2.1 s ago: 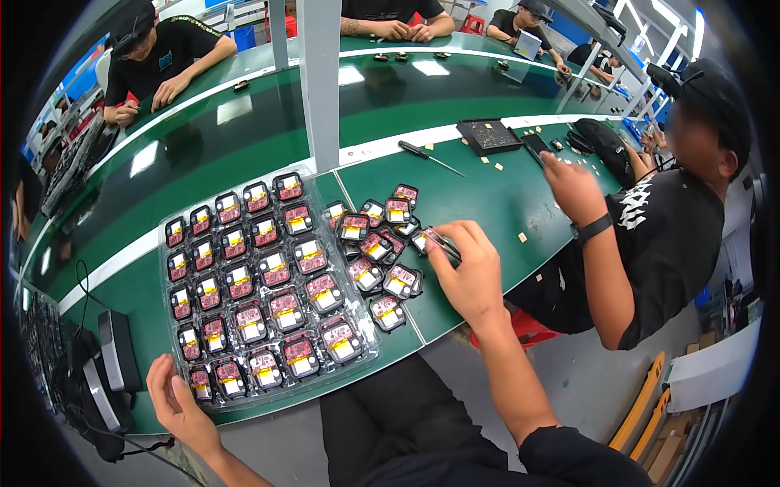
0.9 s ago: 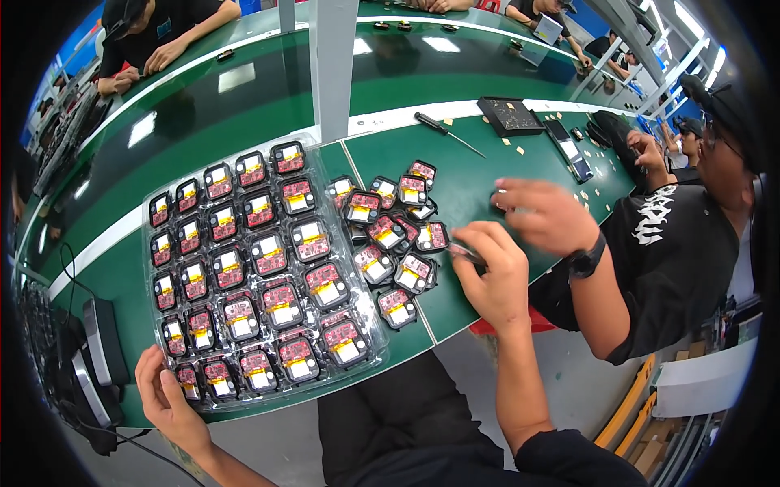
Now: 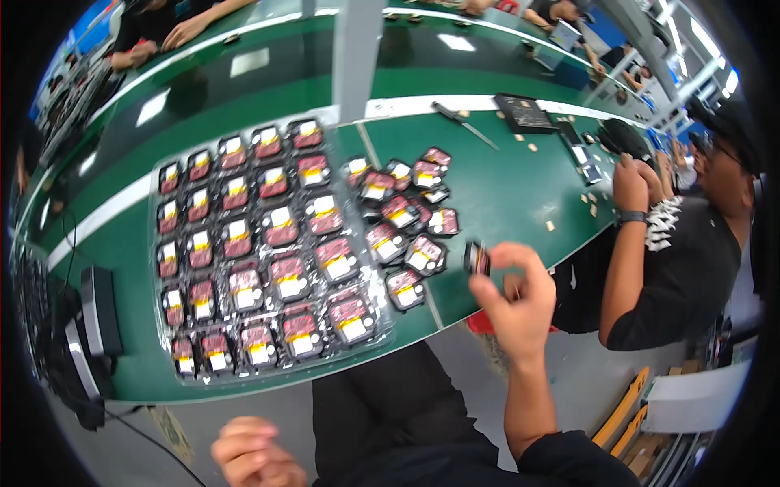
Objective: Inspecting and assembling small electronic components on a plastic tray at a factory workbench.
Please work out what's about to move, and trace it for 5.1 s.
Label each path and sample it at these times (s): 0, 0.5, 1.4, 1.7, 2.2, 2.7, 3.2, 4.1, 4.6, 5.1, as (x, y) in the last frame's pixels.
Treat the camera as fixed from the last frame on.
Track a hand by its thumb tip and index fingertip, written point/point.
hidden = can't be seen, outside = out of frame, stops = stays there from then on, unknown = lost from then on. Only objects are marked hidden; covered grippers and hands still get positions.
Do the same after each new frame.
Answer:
metal tweezers: (465, 297) (388, 409) (366, 396) (365, 398) (409, 419) (502, 232) (508, 224) (498, 232) (494, 233) (491, 235)
black watch case with red circuit board: (477, 259) (340, 420) (339, 414) (340, 412) (385, 427) (494, 218) (493, 214) (480, 207) (474, 204) (473, 205)
left hand: (278, 480)/(256, 446) (352, 448)/(334, 395) (344, 440)/(335, 388) (348, 436)/(332, 385) (407, 444)/(381, 419) (401, 388)/(396, 376) (388, 369)/(390, 359) (387, 373)/(392, 365) (382, 370)/(386, 364) (379, 369)/(383, 363)
right hand: (471, 289)/(495, 270) (378, 446)/(385, 397) (378, 399)/(379, 392) (381, 399)/(380, 392) (388, 453)/(386, 393) (484, 226)/(502, 197) (493, 219)/(500, 199) (485, 230)/(484, 206) (480, 232)/(481, 201) (489, 240)/(481, 205)

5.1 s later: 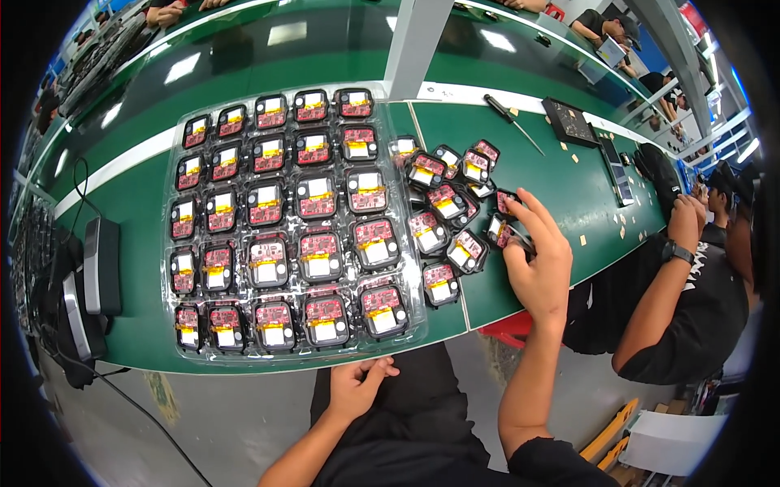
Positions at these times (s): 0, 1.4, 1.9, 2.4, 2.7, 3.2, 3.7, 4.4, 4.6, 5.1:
metal tweezers: (522, 237) (523, 238) (543, 228) (560, 220) (559, 219) (509, 416) (412, 392) (394, 385) (394, 385) (386, 384)
black watch case with red circuit board: hidden hidden hidden (562, 193) (558, 203) (464, 387) (372, 403) (372, 399) (374, 400) (367, 397)
right hand: (518, 242)/(515, 205) (520, 245)/(513, 208) (528, 238)/(524, 204) (552, 219)/(569, 203) (549, 217)/(568, 219) (464, 402)/(491, 379) (402, 404)/(411, 382) (403, 389)/(406, 380) (404, 389)/(407, 379) (401, 387)/(400, 377)

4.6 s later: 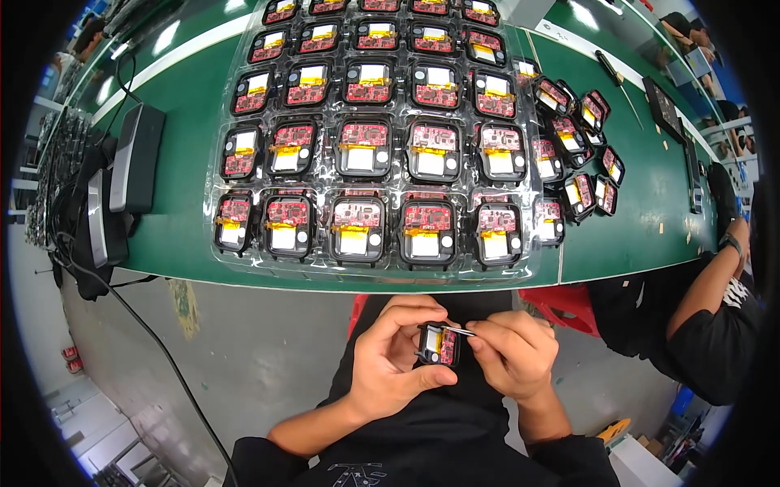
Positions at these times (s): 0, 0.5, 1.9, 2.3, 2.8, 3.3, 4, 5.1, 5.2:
metal tweezers: (459, 330) (451, 327) (485, 358) (641, 226) (625, 214) (622, 222) (618, 216) hidden hidden
black watch case with red circuit board: (440, 345) (432, 339) (463, 367) (630, 199) (599, 174) stops
left hand: (456, 383)/(443, 312) (451, 376)/(434, 308) (468, 385)/(471, 353) (459, 331)/(462, 323) (455, 320)/(459, 311) (453, 317)/(455, 311) (449, 316)/(451, 309) (459, 312)/(461, 306) (457, 312)/(462, 303)
right hand: (468, 337)/(476, 326) (465, 334)/(470, 322) (448, 398)/(464, 345) (616, 215)/(639, 197) (609, 198)/(617, 181) (608, 205)/(622, 181) (603, 208)/(611, 183) (614, 208)/(619, 197) (613, 206)/(617, 198)

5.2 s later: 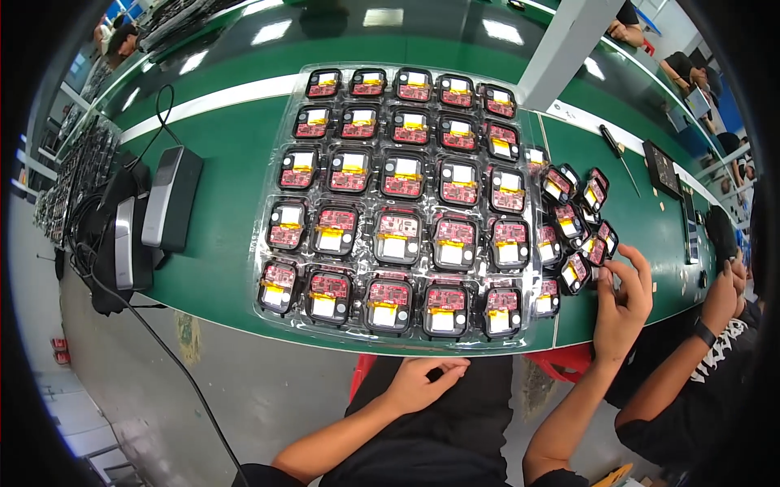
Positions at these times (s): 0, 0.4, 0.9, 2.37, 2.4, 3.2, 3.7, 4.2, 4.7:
metal tweezers: hidden hidden hidden (461, 400) (459, 392) (447, 381) (443, 380) (475, 406) (511, 415)
black watch case with red circuit board: hidden hidden hidden (449, 387) (448, 386) (439, 383) (439, 383) (477, 407) (501, 414)
left hand: (460, 370)/(465, 362) (457, 370)/(460, 362) (454, 368)/(459, 362) (421, 413)/(429, 368) (420, 411)/(428, 366) (418, 404)/(424, 361) (421, 402)/(423, 360) (463, 438)/(462, 407) (482, 450)/(481, 413)
right hand: (605, 274)/(609, 266) (603, 279)/(608, 273) (604, 282)/(610, 277) (432, 422)/(461, 386) (434, 419)/(461, 386) (455, 388)/(460, 378) (453, 388)/(457, 378) (459, 427)/(467, 388) (471, 432)/(499, 390)

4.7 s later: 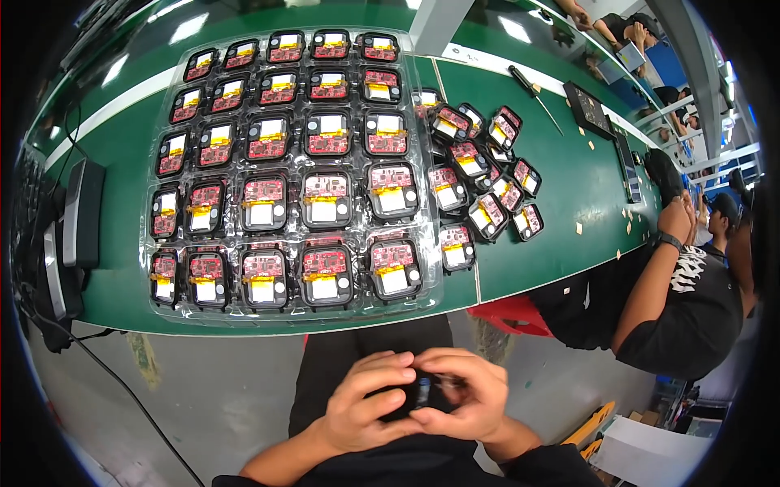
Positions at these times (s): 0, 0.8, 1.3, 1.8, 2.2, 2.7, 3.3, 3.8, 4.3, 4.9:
metal tweezers: (451, 385) (554, 228) (559, 230) (549, 237) (541, 235) (541, 234) (591, 211) (517, 288) (404, 372) (379, 358)
black watch case with red circuit board: (423, 391) (510, 178) stops
black watch case with red circuit board: hidden hidden hidden hidden hidden hidden (584, 182) (544, 294) (368, 370) (357, 369)
left hand: (432, 425)/(411, 388) (376, 330)/(380, 329) (374, 329)/(378, 328) (373, 328)/(376, 327) (373, 329)/(377, 328) (371, 331)/(376, 327) (371, 327)/(373, 320) (384, 361)/(383, 338) (361, 397)/(361, 342) (354, 396)/(347, 341)
right hand: (411, 409)/(430, 359) (533, 204)/(537, 198) (545, 209)/(542, 194) (529, 203)/(536, 213) (522, 205)/(535, 234) (523, 203)/(536, 233) (587, 198)/(589, 190) (532, 305)/(554, 294) (379, 399)/(402, 359) (395, 366)/(393, 354)

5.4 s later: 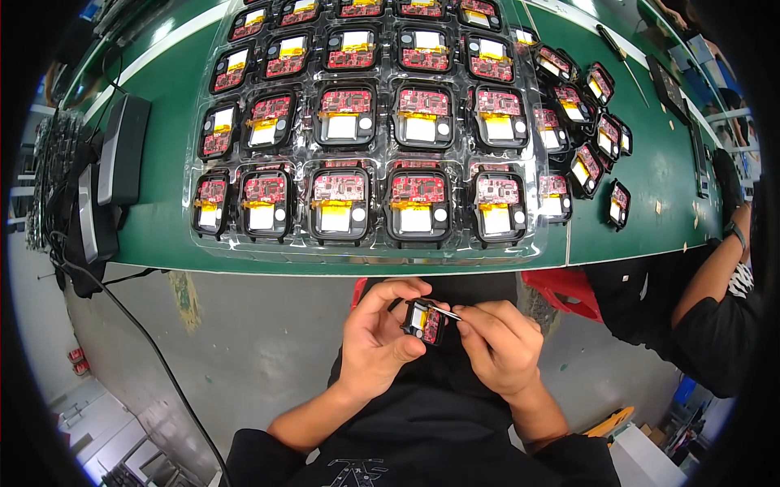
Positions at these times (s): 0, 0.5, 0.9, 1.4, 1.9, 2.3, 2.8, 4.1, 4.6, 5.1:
metal tweezers: (446, 313) (443, 312) (481, 342) (567, 250) (621, 164) (621, 165) (622, 166) (629, 167) (620, 169) (640, 211)
black watch case with red circuit board: (424, 321) (426, 321) (451, 355) (572, 313) (619, 129) (629, 135) stops
left hand: (415, 350)/(415, 290) (422, 348)/(415, 288) (464, 387)/(448, 346) (482, 377)/(483, 335) (458, 309)/(462, 302) (453, 305)/(455, 298) (453, 304)/(456, 299) (448, 299)/(451, 294) stops
right hand: (460, 322)/(462, 309) (459, 322)/(458, 308) (455, 372)/(464, 320) (539, 321)/(593, 283) (604, 163)/(629, 139) (607, 163)/(626, 154) (612, 164)/(621, 147) (620, 160)/(624, 130) (613, 166)/(622, 162) (630, 183)/(636, 184)

